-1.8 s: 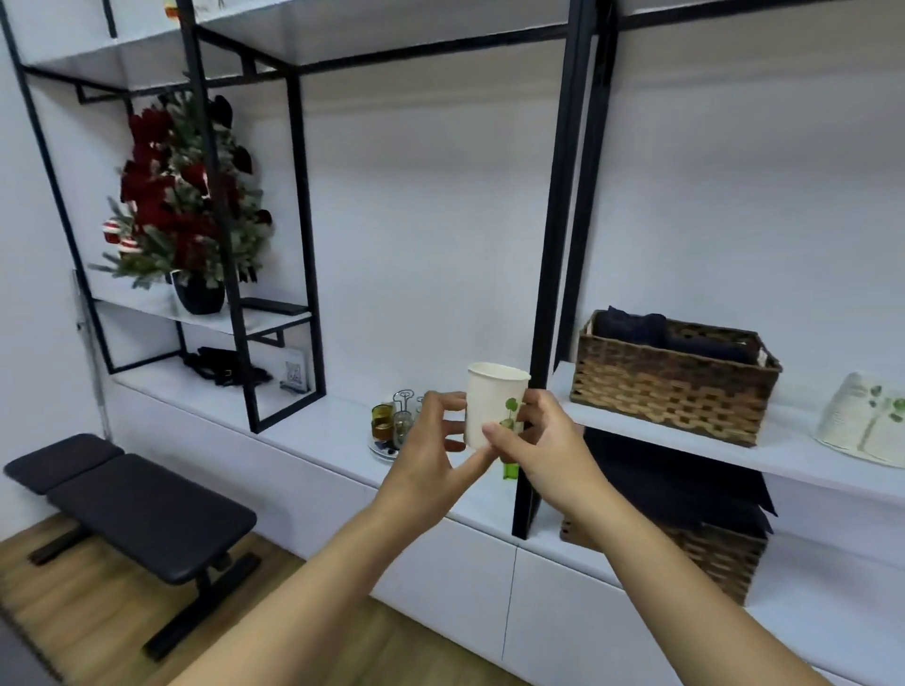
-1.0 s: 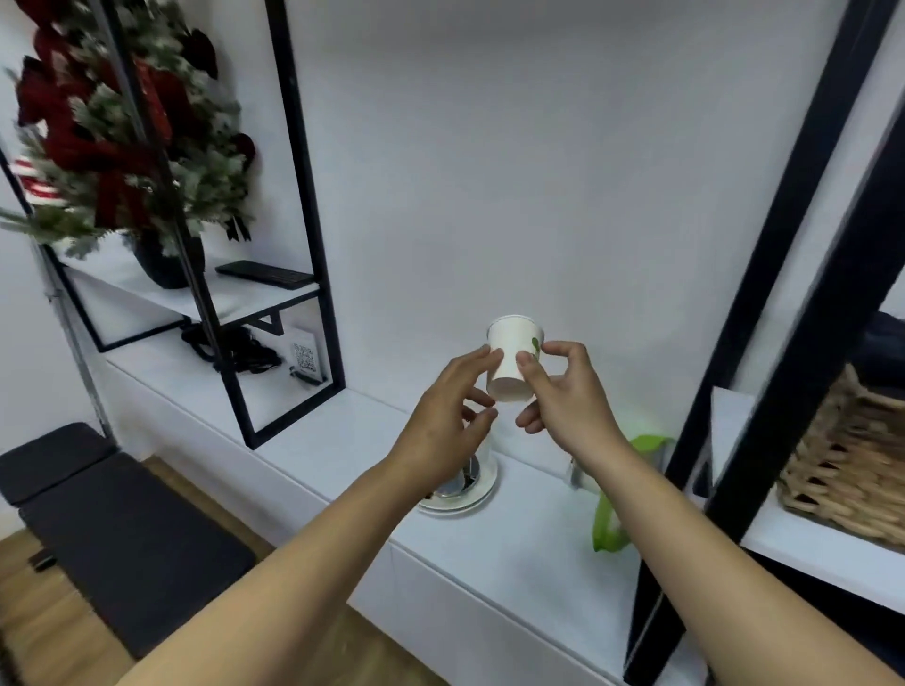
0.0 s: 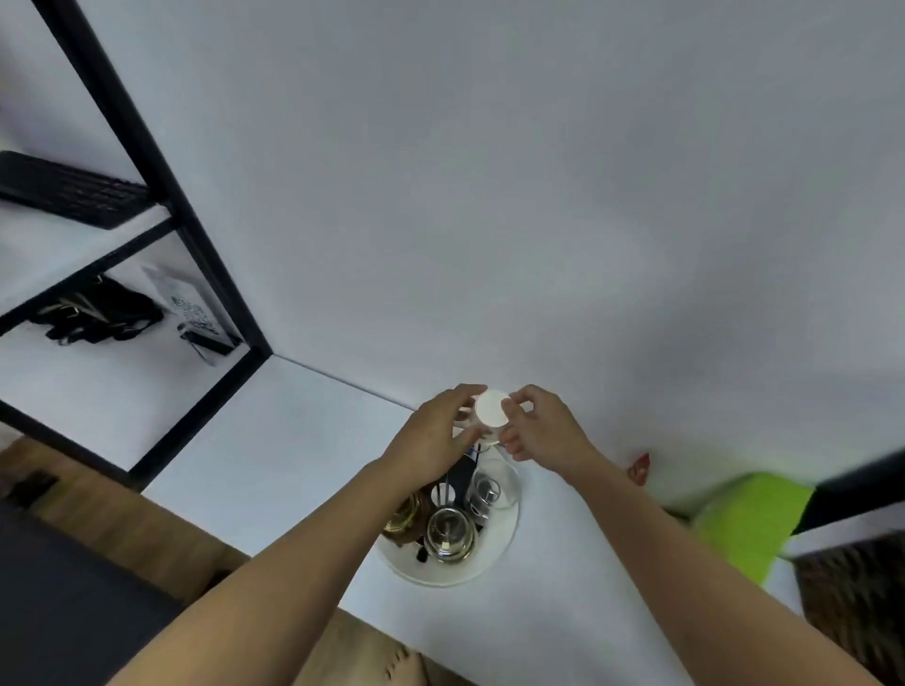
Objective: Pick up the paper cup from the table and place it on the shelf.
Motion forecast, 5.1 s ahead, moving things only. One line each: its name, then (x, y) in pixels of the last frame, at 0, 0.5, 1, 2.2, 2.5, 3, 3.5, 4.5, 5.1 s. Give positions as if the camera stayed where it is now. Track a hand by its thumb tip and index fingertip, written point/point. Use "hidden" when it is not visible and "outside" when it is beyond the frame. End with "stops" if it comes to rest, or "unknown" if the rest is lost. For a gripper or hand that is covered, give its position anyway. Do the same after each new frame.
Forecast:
white paper cup with green leaf print: (492, 413) (482, 436) (480, 451) (499, 470) (499, 470) hidden hidden hidden hidden
left hand: (481, 426)/(486, 389) (477, 439)/(477, 420) (480, 453)/(482, 437) (524, 86)/outside (446, 87)/outside unknown
right hand: (505, 401)/(507, 406) (495, 430)/(496, 430) (493, 442)/(490, 435) (558, 89)/outside (493, 83)/outside unknown

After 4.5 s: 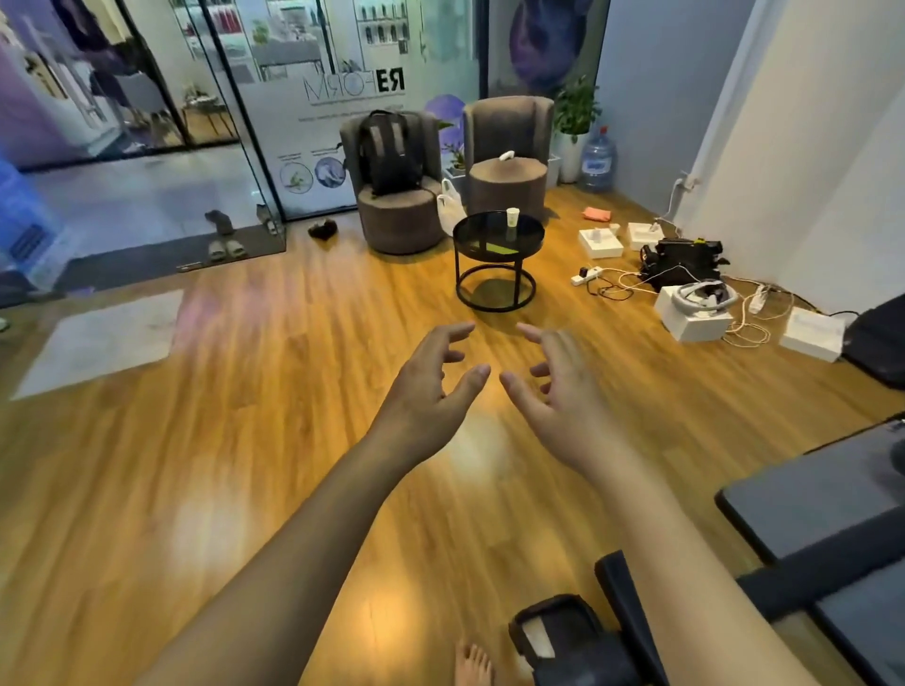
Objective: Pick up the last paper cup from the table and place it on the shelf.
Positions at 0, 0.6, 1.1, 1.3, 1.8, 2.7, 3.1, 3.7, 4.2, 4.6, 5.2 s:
white paper cup with green leaf print: (512, 218) (512, 218) (512, 218) (512, 218) (512, 218) (512, 218) (520, 198) (574, 61) (603, 38) (619, 26) (583, 51)
left hand: (487, 367)/(475, 324) (450, 216)/(430, 185) (462, 168)/(455, 150) (479, 162)/(472, 150) (498, 168)/(489, 162) (511, 218)/(504, 210) (519, 198)/(518, 194) (567, 70)/(571, 56) (596, 47)/(608, 29) (609, 42)/(623, 6) (571, 69)/(607, 36)
right hand: (502, 373)/(520, 321) (469, 225)/(492, 189) (487, 169)/(506, 148) (502, 162)/(517, 147) (518, 159)/(528, 149) (510, 212)/(523, 204) (513, 192)/(522, 190) (561, 58)/(575, 52) (589, 32)/(607, 26) (605, 25)/(625, 20) (573, 52)/(586, 43)

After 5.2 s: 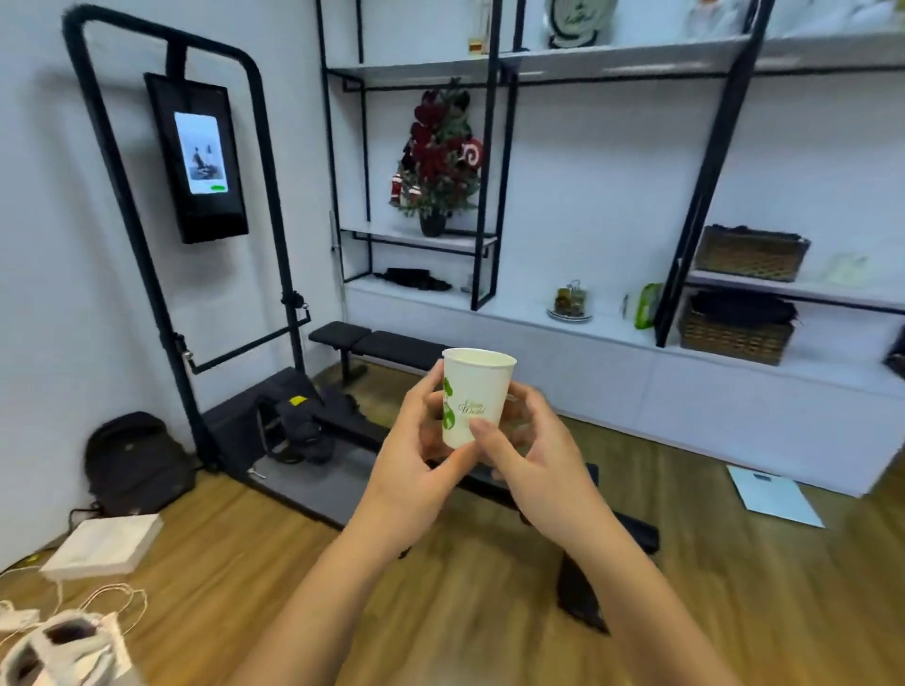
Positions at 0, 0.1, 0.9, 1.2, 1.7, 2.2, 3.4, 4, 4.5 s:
white paper cup with green leaf print: (475, 397) (556, 385) (832, 324) (835, 290) (811, 262) (746, 251) (607, 232) (586, 237) (575, 264)
left hand: (480, 437)/(436, 360) (560, 421)/(519, 353) (839, 347)/(808, 306) (840, 309)/(816, 278) (818, 274)/(795, 254) (754, 257)/(740, 246) (609, 239)/(604, 227) (590, 236)/(586, 232) (575, 262)/(574, 259)
right hand: (468, 420)/(484, 378) (558, 401)/(570, 367) (848, 335)/(840, 324) (848, 296)/(845, 288) (824, 266)/(817, 260) (749, 257)/(755, 253) (612, 231)/(609, 228) (589, 237)/(587, 235) (579, 261)/(577, 263)

